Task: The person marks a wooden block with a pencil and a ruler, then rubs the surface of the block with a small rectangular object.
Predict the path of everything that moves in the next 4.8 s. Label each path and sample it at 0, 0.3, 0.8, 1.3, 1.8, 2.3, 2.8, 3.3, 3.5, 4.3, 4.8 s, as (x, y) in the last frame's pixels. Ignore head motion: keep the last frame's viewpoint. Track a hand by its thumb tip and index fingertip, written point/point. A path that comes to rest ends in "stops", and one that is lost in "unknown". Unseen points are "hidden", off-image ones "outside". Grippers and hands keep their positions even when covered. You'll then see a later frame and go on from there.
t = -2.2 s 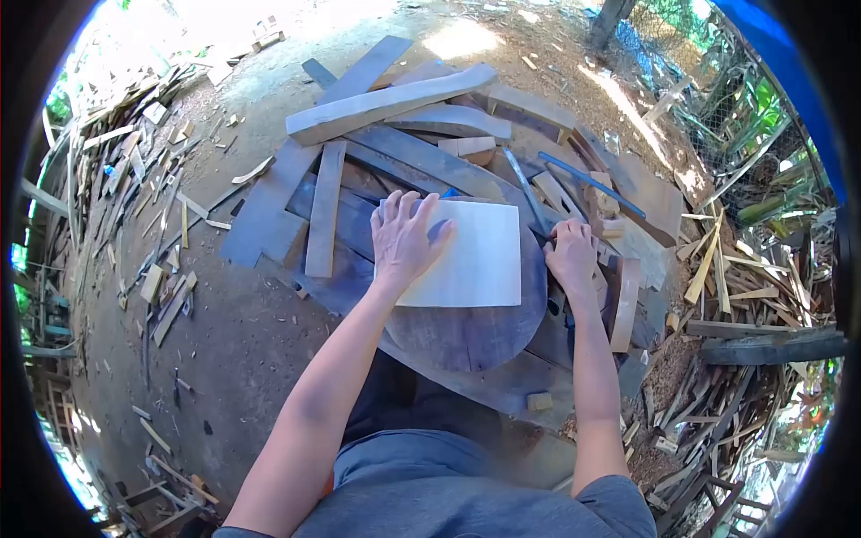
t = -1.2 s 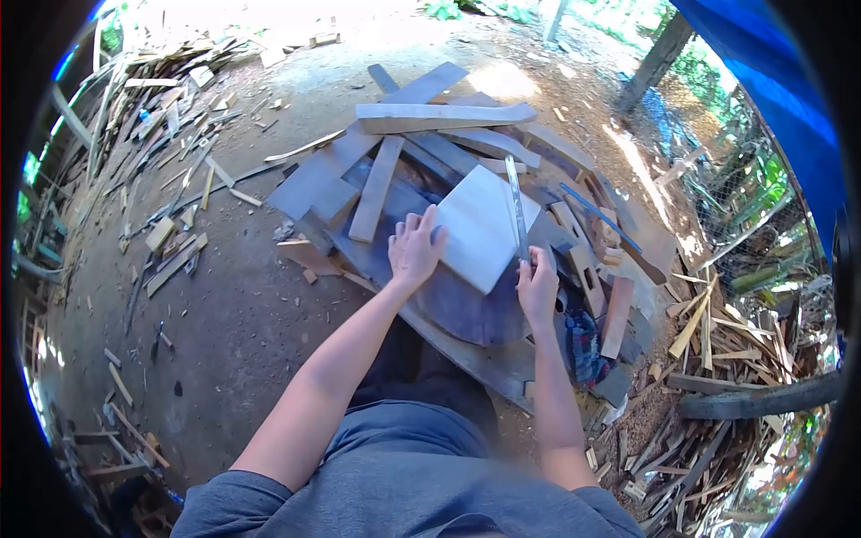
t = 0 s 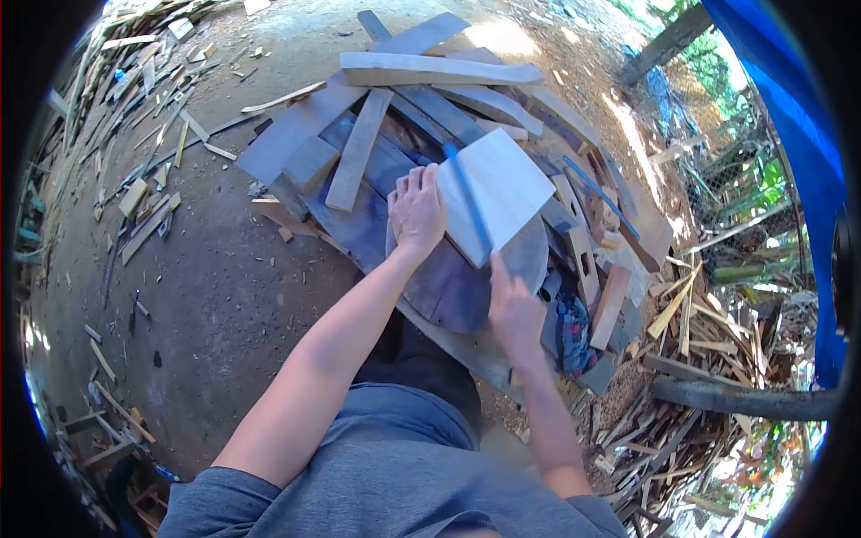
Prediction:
pale square wooden block: (490, 196) (490, 196) (489, 195) (491, 195) (491, 194) (492, 194) (490, 191) (489, 170) (483, 147) (480, 155) (453, 187)
long flat blue-steel file with handle: (472, 210) (491, 186) (489, 186) (469, 207) (472, 203) (470, 204) (584, 201) (573, 205) (559, 161) stops
dark round wooden disc: (468, 258) (468, 258) (468, 258) (468, 258) (468, 258) (468, 258) (468, 258) (468, 258) (468, 258) (468, 258) (475, 186)
left hand: (436, 185)/(431, 168) (435, 186)/(431, 167) (437, 185)/(433, 167) (437, 188)/(432, 169) (437, 187)/(432, 170) (438, 185)/(433, 171) (440, 185)/(431, 171) (445, 159)/(436, 140) (447, 142)/(435, 121) (516, 130)/(512, 112) (514, 171)/(514, 154)
right hand: (496, 280)/(497, 253) (510, 254)/(512, 227) (506, 255)/(508, 228) (494, 278)/(497, 251) (498, 271)/(500, 246) (496, 273)/(498, 248) (582, 234)/(590, 224) (539, 250)/(551, 240) (524, 217)/(538, 207) stops

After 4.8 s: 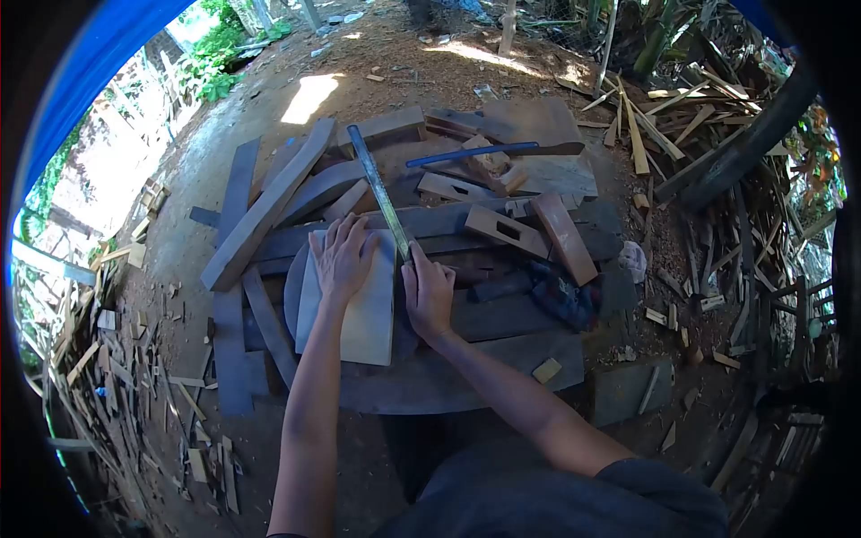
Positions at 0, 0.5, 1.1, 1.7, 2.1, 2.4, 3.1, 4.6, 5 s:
pale square wooden block: (347, 297) (349, 312) (344, 312) (351, 308) (349, 308) (349, 309) (349, 307) (331, 328) (331, 328)
long flat blue-steel file with handle: (381, 196) (364, 205) (335, 265) (350, 288) (344, 254) (349, 252) (347, 285) (356, 348) (360, 363)
left hand: (372, 236)/(361, 220) (333, 296)/(317, 273) (326, 289)/(297, 273) (323, 295)/(301, 278) (322, 297)/(300, 279) (321, 296)/(300, 279) (320, 296)/(299, 280) (357, 358)/(320, 341) (364, 375)/(326, 362)
right hand: (406, 267)/(413, 242) (396, 271)/(401, 243) (400, 295)/(383, 276) (420, 321)/(403, 302) (400, 290)/(389, 271) (406, 285)/(397, 266) (410, 318)/(400, 297) (438, 376)/(415, 357) (440, 390)/(418, 370)

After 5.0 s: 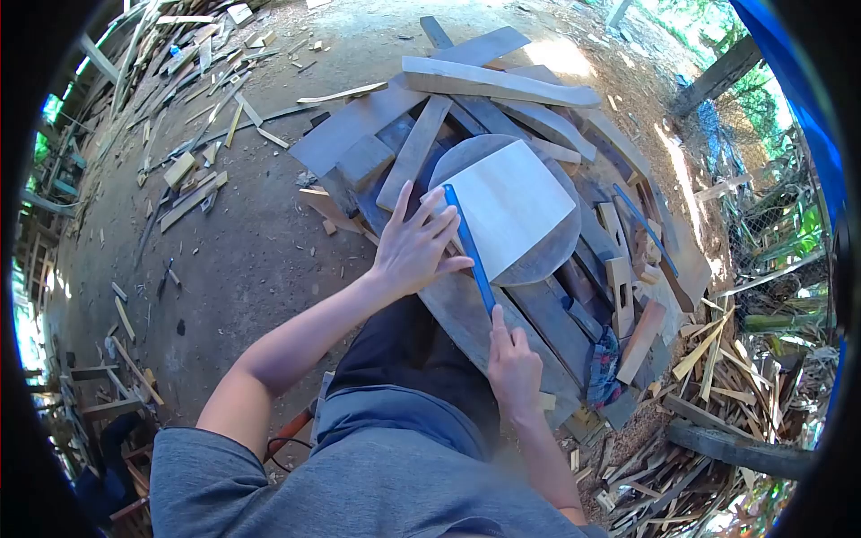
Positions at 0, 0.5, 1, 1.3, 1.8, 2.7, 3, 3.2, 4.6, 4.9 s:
long flat blue-steel file with handle: (471, 250) (466, 249) (456, 248) (460, 239) (469, 231) (496, 198) (505, 205) (517, 188) (539, 191) (538, 200)
left hand: (471, 261)/(451, 219) (468, 250)/(447, 208) (453, 255)/(437, 222) (454, 238)/(438, 211) (470, 236)/(451, 198) (504, 240)/(480, 164) (512, 249)/(488, 171) (521, 232)/(498, 157) (546, 233)/(528, 164) (544, 240)/(528, 168)
right hand: (497, 333)/(502, 303) (496, 328)/(499, 299) (490, 326)/(491, 299) (491, 316)/(494, 288) (492, 312)/(497, 284) (508, 277)/(516, 252) (517, 281)/(523, 256) (530, 264)/(536, 236) (549, 265)/(555, 242) (548, 272)/(554, 249)

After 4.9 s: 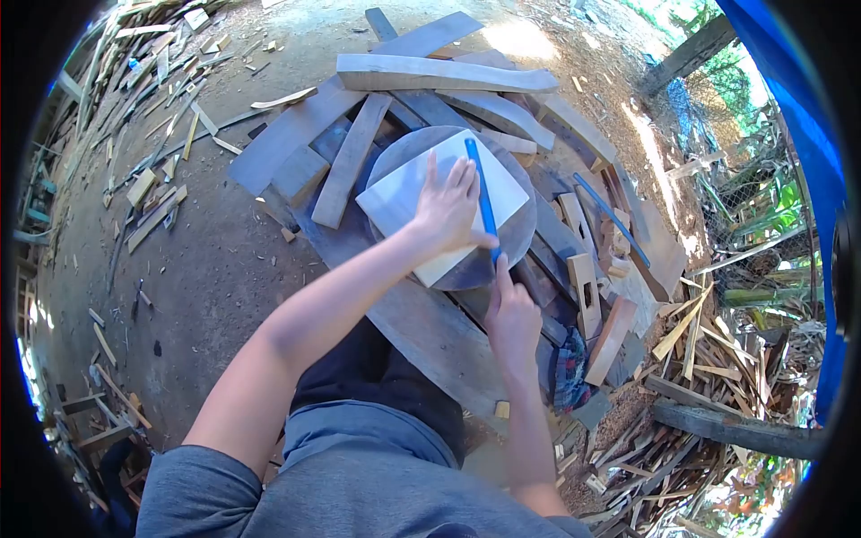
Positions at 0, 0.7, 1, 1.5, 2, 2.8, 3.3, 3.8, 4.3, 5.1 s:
long flat blue-steel file with handle: (484, 202) (474, 215) (462, 212) (431, 202) (421, 199) (460, 205) (471, 211) (471, 215) (484, 211) (510, 206)
left hand: (494, 244)/(473, 166) (485, 263)/(463, 185) (472, 258)/(448, 180) (439, 227)/(410, 172) (421, 214)/(400, 165) (465, 228)/(444, 178) (486, 246)/(458, 184) (489, 245)/(460, 188) (503, 245)/(469, 193) (533, 232)/(498, 184)
right hand: (498, 280)/(505, 254) (492, 302)/(499, 273) (479, 298)/(485, 270) (459, 288)/(461, 254) (453, 287)/(453, 251) (482, 291)/(487, 261) (488, 302)/(496, 273) (486, 303)/(493, 272) (494, 297)/(503, 267) (515, 283)/(522, 258)

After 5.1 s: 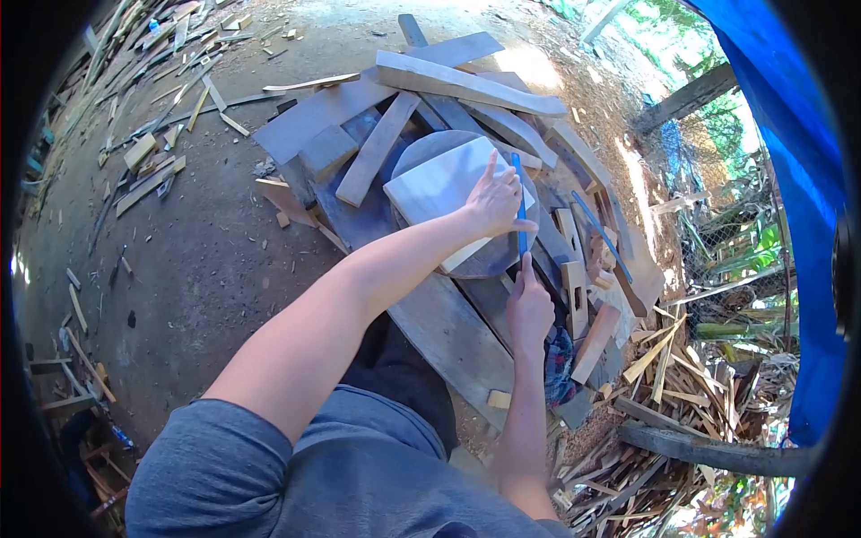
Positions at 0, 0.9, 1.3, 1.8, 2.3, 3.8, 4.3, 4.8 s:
long flat blue-steel file with handle: (521, 208) (537, 201) (498, 189) (474, 193) (463, 202) (477, 190) (468, 191) (476, 186)
left hand: (538, 233)/(509, 189) (427, 186)/(412, 148) (405, 192)/(400, 173) stops
right hand: (518, 277)/(526, 255) (523, 260)/(534, 239) (505, 261)/(510, 236) (488, 270)/(491, 244) (482, 281)/(487, 251) (490, 261)/(494, 236) (487, 266)/(487, 240) (496, 259)/(498, 231)

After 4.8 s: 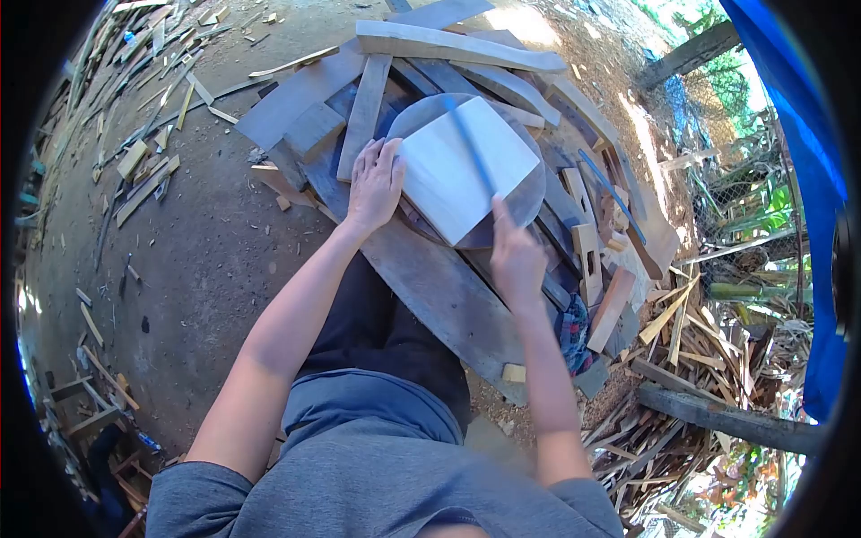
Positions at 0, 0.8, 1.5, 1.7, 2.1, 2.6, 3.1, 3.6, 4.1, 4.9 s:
pale square wooden block: (467, 169) (465, 167) (465, 168) (466, 168) (466, 167) (468, 165) (458, 184) stops
long flat blue-steel file with handle: (474, 151) (509, 126) (437, 142) (490, 109) (477, 119) (538, 125) (520, 173) (495, 146) (498, 144) (500, 170)
left hand: (401, 160)/(394, 139) (401, 160)/(395, 139) (402, 162)/(396, 141) (402, 161)/(395, 140) (403, 161)/(397, 140) (405, 159)/(398, 137) (400, 151)/(400, 128) (424, 157)/(420, 128) (425, 157)/(424, 129) (441, 158)/(425, 127)
right hand: (501, 227)/(501, 197) (516, 195)/(517, 171) (481, 216)/(473, 187) (507, 171)/(506, 148) (504, 188)/(503, 165) (546, 163)/(558, 139) (537, 217)/(537, 206) (511, 215)/(513, 188) (512, 221)/(514, 191) (509, 251)/(519, 217)

